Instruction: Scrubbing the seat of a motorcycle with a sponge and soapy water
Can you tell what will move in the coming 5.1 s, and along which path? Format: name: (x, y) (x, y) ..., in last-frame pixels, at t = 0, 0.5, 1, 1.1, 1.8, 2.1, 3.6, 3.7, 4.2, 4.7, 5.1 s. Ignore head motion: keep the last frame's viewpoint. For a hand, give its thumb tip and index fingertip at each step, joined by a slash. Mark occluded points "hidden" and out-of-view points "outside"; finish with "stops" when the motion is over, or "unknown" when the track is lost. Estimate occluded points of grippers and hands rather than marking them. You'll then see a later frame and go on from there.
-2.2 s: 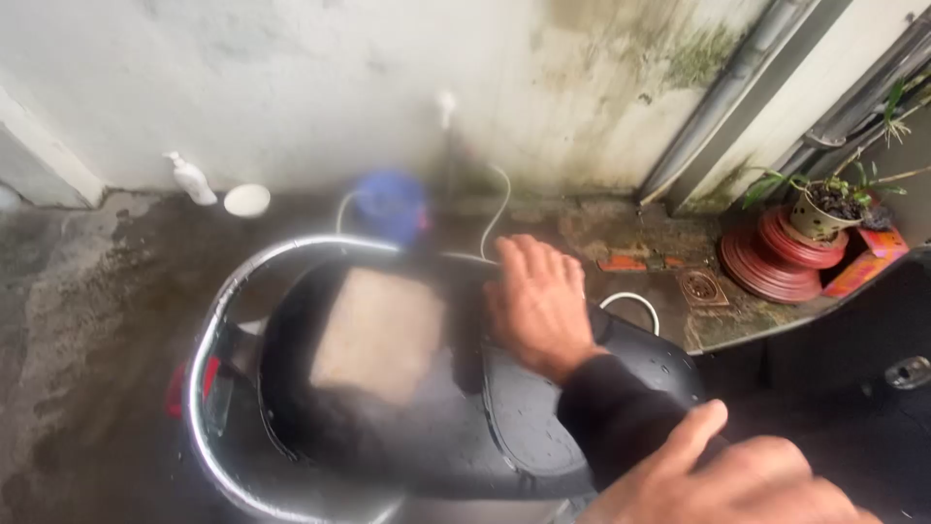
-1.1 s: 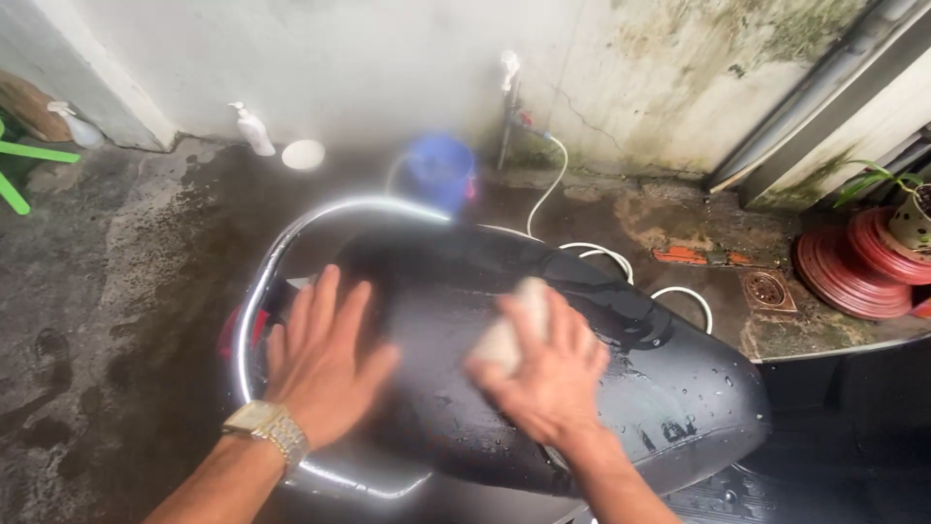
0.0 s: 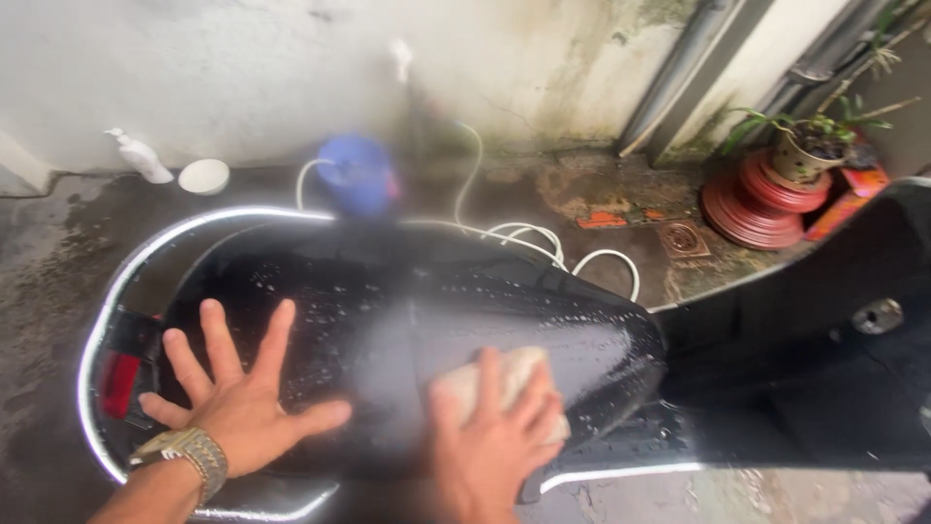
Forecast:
beige cloth sponge: (499, 397) (587, 420) (620, 370) (640, 344) (315, 240) (487, 246) (269, 330) (319, 347) (340, 387) (263, 370) (255, 363)
left hand: (353, 412)/(286, 308) (349, 414)/(290, 327) (369, 432)/(292, 325) (371, 435)/(294, 321) (441, 406)/(332, 313) (445, 394)/(317, 286) (349, 325)/(282, 285) (402, 343)/(338, 302) (421, 397)/(373, 334) (337, 361)/(298, 323) (342, 354)/(282, 310)
right hand: (442, 395)/(488, 354) (549, 358)/(615, 356) (573, 351)/(620, 327) (593, 322)/(635, 301) (223, 264)/(266, 221) (422, 207)/(468, 219) (515, 333)/(573, 282) (517, 334)/(574, 281) (516, 331)/(573, 278) (516, 334)/(570, 284) (517, 333)/(575, 277)

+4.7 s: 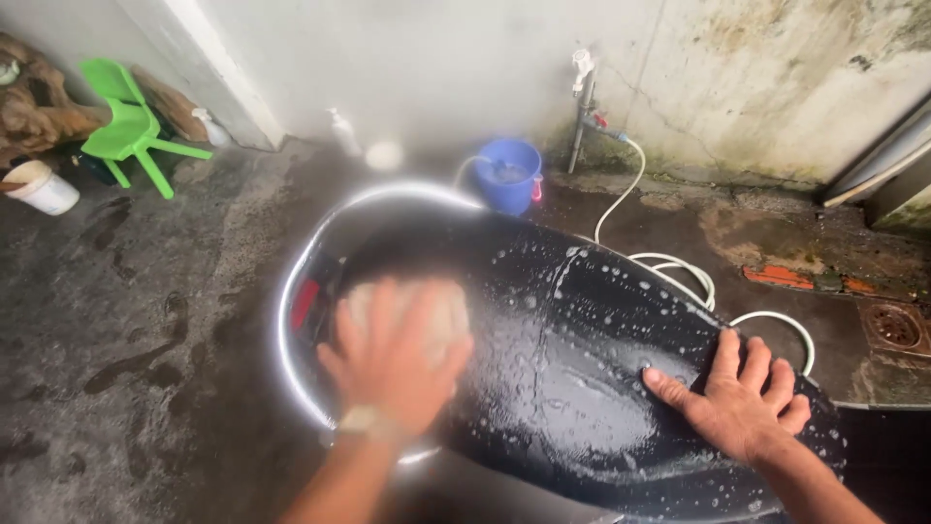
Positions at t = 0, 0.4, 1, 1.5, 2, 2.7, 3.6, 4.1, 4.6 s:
beige cloth sponge: (404, 323) (403, 315) (551, 378) (641, 386) (720, 415) (718, 413) (747, 449) (756, 448) (764, 447)
left hand: (466, 336)/(440, 293) (473, 331)/(433, 277) (555, 365)/(555, 299) (521, 413)/(474, 298) (502, 459)/(479, 300) (499, 453)/(478, 294) (488, 446)/(476, 300) (476, 432)/(477, 303) (485, 430)/(479, 303)
right hand: (644, 369)/(725, 335) (647, 369)/(734, 329) (554, 458)/(582, 312) (610, 394)/(666, 354) (664, 391)/(726, 381) (659, 411)/(714, 381) (707, 443)/(715, 424) unknown

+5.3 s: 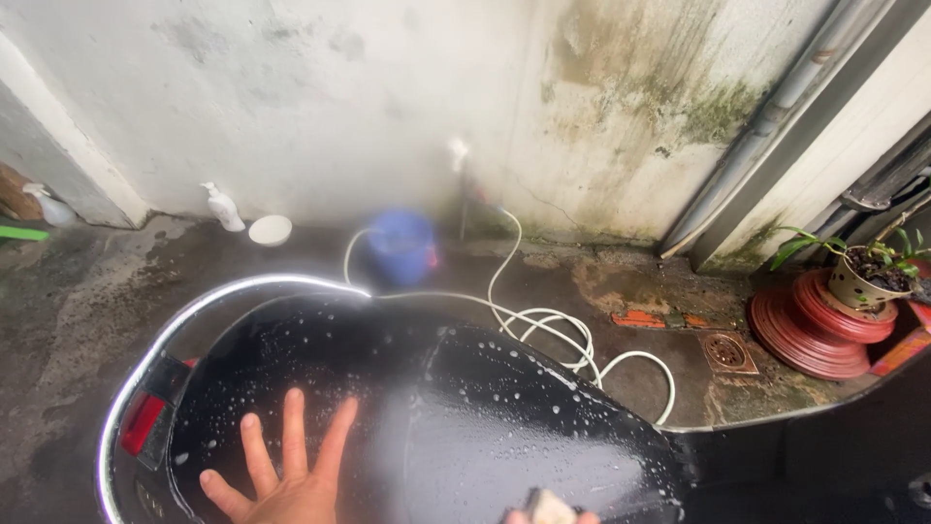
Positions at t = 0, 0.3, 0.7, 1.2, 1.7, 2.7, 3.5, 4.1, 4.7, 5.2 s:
beige cloth sponge: (550, 509) (649, 487) (618, 484) (613, 485) (603, 468) (593, 521) outside outside outside outside
left hand: outside/(351, 402) outside/(349, 405) outside/(347, 406) outside/(359, 429) outside/(368, 441) outside/(379, 451) outside/(380, 448) (378, 512)/(375, 444) outside/(384, 482) outside/(394, 456)
right hand: (573, 484)/(583, 494) (611, 462)/(651, 489) (572, 462)/(604, 473) (562, 479)/(600, 455) (552, 476)/(594, 433) outside/(556, 494) (522, 523)/(556, 493) outside unknown

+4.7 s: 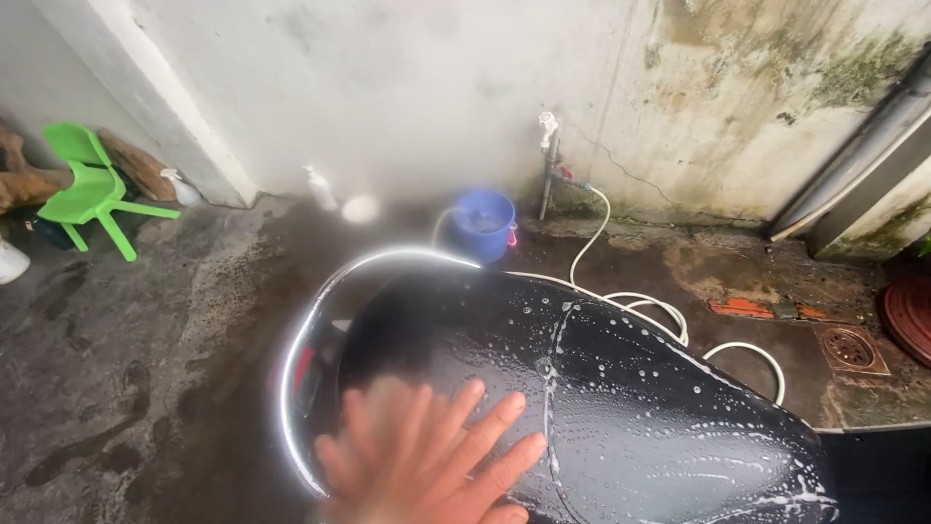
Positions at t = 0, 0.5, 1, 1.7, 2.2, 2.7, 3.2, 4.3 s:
beige cloth sponge: (597, 507) (591, 495) (750, 476) (699, 391) (564, 309) (796, 440) (759, 504) (759, 417)
left hand: (519, 519)/(535, 442) (535, 496)/(539, 419) (542, 488)/(477, 376) (538, 477)/(439, 340) (555, 466)/(453, 337) (562, 463)/(464, 332) (559, 467)/(463, 339) (554, 470)/(458, 340)

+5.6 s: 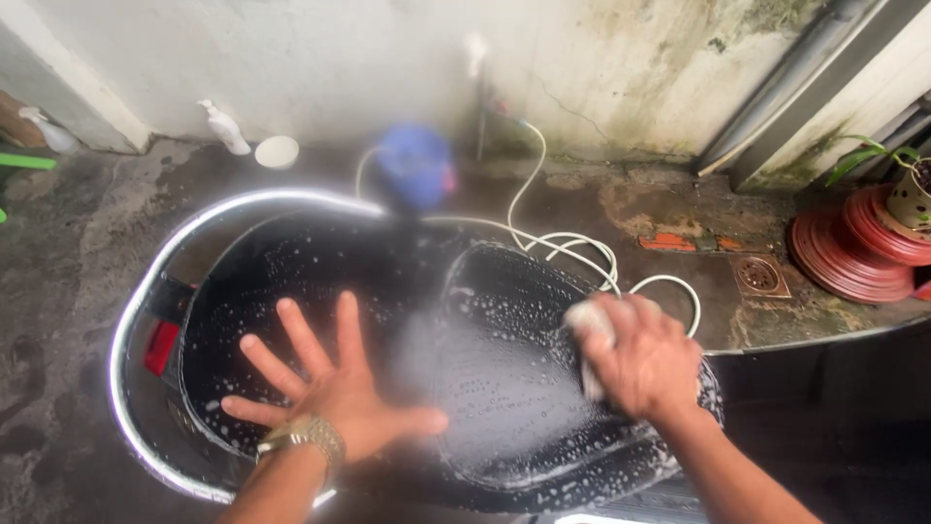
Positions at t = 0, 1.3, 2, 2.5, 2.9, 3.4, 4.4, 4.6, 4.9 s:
beige cloth sponge: (604, 342) (594, 339) (686, 366) (558, 427) (661, 332) (406, 246) (533, 373) (380, 339) (370, 366)
right hand: (577, 308)/(591, 293) (549, 316)/(554, 298) (589, 364)/(586, 338) (463, 438)/(472, 401) (583, 319)/(571, 295) (388, 214)/(422, 217) (483, 336)/(533, 317) (376, 334)/(395, 297) (467, 350)/(496, 308)

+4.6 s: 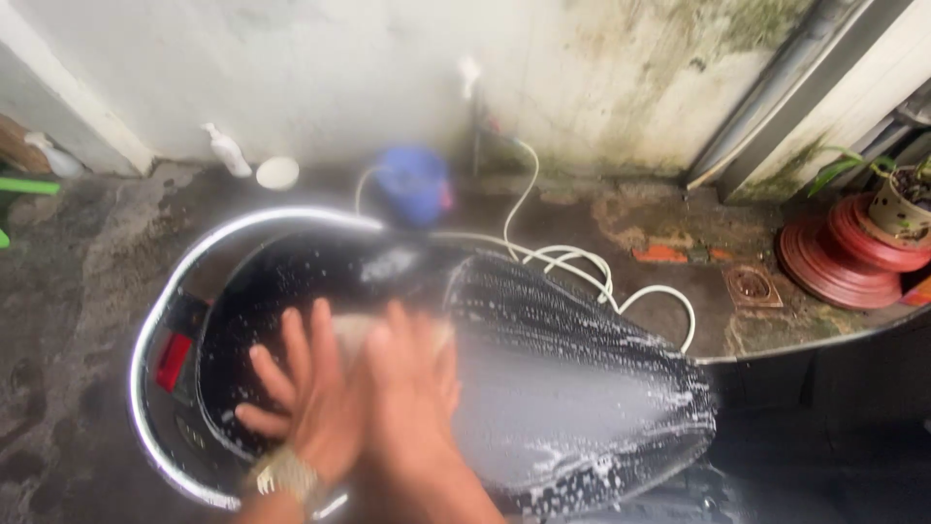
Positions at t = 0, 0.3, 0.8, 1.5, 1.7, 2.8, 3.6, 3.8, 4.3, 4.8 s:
beige cloth sponge: (390, 349) (382, 375) (420, 335) (455, 247) (346, 231) (387, 332) (424, 294) (499, 335) (595, 365) (711, 426)
left hand: (390, 356)/(326, 307) (442, 422)/(425, 341) (461, 360)/(450, 309) (491, 235)/(468, 244) (399, 205)/(390, 216) (427, 342)/(427, 333) (471, 309)/(468, 301) (559, 360)/(548, 322) (403, 367)/(375, 305) (409, 367)/(383, 303)
right hand: (387, 343)/(402, 310) (473, 356)/(499, 317) (507, 344)/(549, 309) (524, 372)/(586, 337) (514, 362)/(586, 327) (508, 378)/(577, 335) (508, 396)/(595, 296) (509, 445)/(593, 331) (513, 339)/(555, 300) (670, 385)/(696, 392)

